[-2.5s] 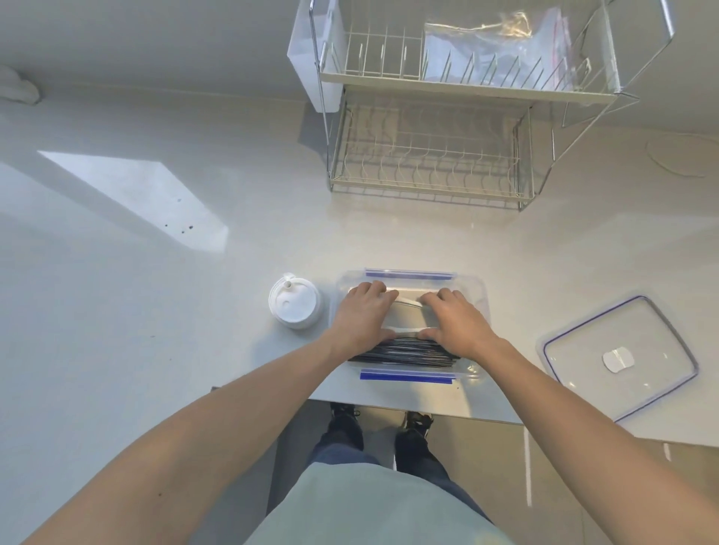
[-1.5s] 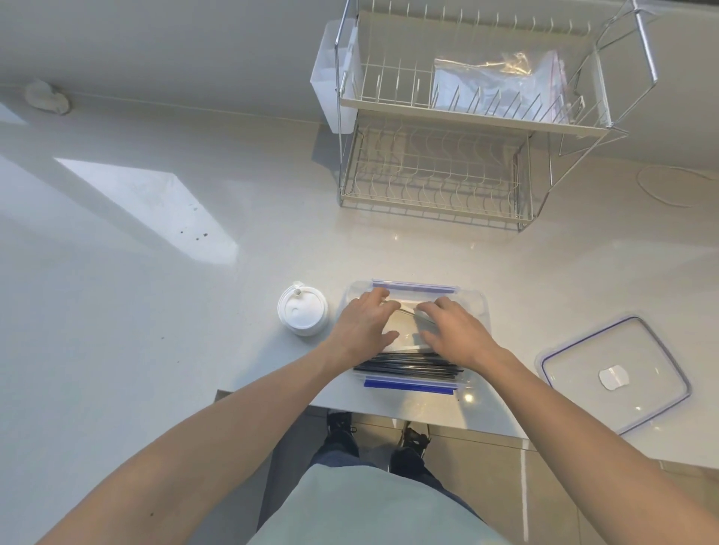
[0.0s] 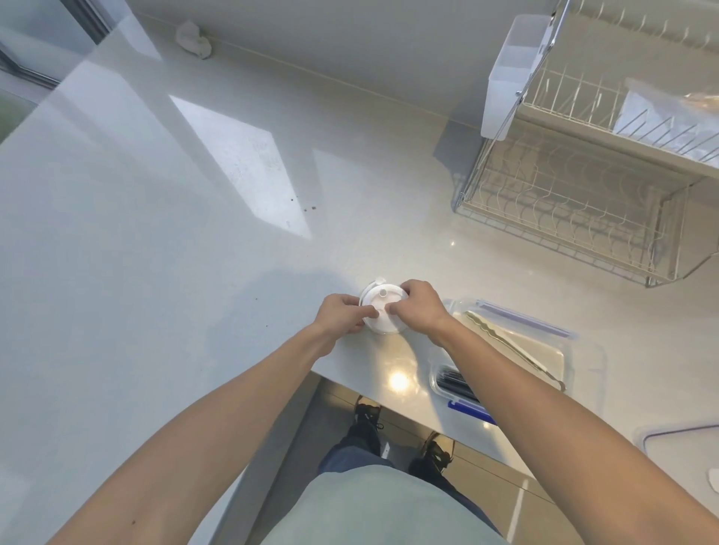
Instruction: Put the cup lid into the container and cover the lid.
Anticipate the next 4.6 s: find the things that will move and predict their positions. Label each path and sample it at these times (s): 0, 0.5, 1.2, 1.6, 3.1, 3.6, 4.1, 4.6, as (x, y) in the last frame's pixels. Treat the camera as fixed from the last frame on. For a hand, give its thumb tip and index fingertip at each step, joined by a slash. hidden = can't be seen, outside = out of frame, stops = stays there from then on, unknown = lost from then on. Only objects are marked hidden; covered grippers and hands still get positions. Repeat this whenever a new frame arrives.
white round cup lid: (384, 306) (442, 270) (505, 344) (489, 344) (479, 350) (483, 349) (487, 351) (474, 340)
left hand: (374, 315)/(371, 312) (432, 287)/(412, 275) (487, 346)/(479, 316) (475, 344)/(475, 318) (464, 371)/(462, 345) (468, 365)/(474, 343) (475, 370)/(479, 343) (603, 390)/(608, 352)
right hand: (391, 308)/(396, 306) (454, 275)/(462, 263) (518, 345)/(522, 335) (502, 339)/(500, 334) (480, 363)/(486, 331) (488, 363)/(488, 332) (501, 364)/(502, 333) (630, 384)/(648, 359)

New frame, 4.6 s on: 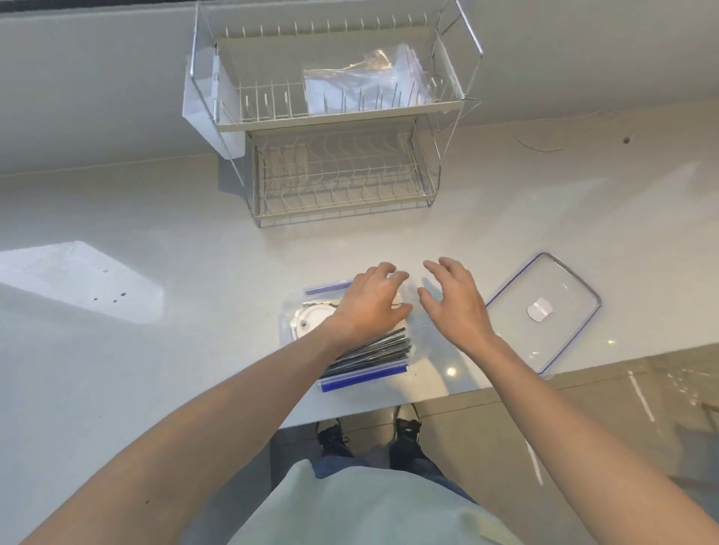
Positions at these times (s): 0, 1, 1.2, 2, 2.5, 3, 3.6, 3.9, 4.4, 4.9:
clear blue-rimmed container lid: (540, 310) (547, 307) (545, 286) (376, 249) (358, 308) (357, 322) (355, 324) (355, 324) (354, 314) (357, 313)
left hand: (409, 304)/(403, 274) (495, 316)/(490, 302) (506, 285)/(495, 280) (303, 281)/(292, 277) (299, 324)/(281, 331) (298, 338)/(281, 344) (296, 339)/(278, 340) (294, 325)/(278, 326) (291, 315)/(287, 322) (297, 302)/(267, 288)
right hand: (423, 288)/(428, 262) (550, 391)/(542, 352) (563, 344)/(559, 324) (443, 260)/(437, 249) (416, 296)/(429, 326) (421, 312)/(436, 337) (416, 314)/(424, 336) (409, 297)/(416, 316) (413, 283)/(414, 298) (428, 287)/(425, 305)

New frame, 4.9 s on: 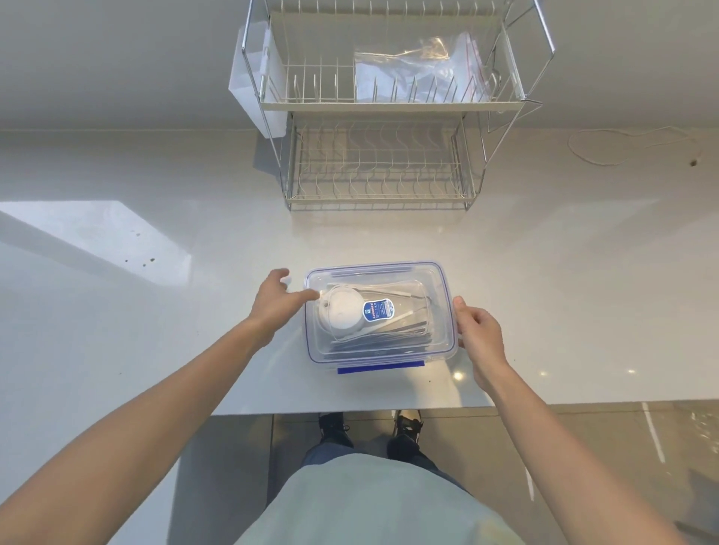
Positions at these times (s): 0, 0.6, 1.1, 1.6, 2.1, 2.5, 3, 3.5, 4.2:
clear blue-rimmed container lid: (380, 311) (380, 312) (380, 312) (380, 311) (378, 310) (381, 299) (393, 185) (389, 140) (394, 132)
clear container with blue latches: (380, 321) (379, 323) (380, 322) (380, 318) (378, 318) (381, 306) (393, 197) (390, 153) (394, 147)
left hand: (321, 292)/(292, 273) (374, 275)/(352, 258) (371, 272)/(366, 261) (354, 279)/(329, 242) (340, 341)/(308, 300) (341, 326)/(310, 285) (351, 210)/(321, 174) (354, 154)/(328, 135) (357, 147)/(332, 120)
right hand: (457, 295)/(451, 312) (400, 347)/(395, 357) (399, 345)/(397, 362) (430, 326)/(460, 327) (416, 333)/(431, 295) (419, 322)/(435, 289) (433, 211)/(448, 183) (427, 154)/(437, 137) (431, 148)/(440, 141)

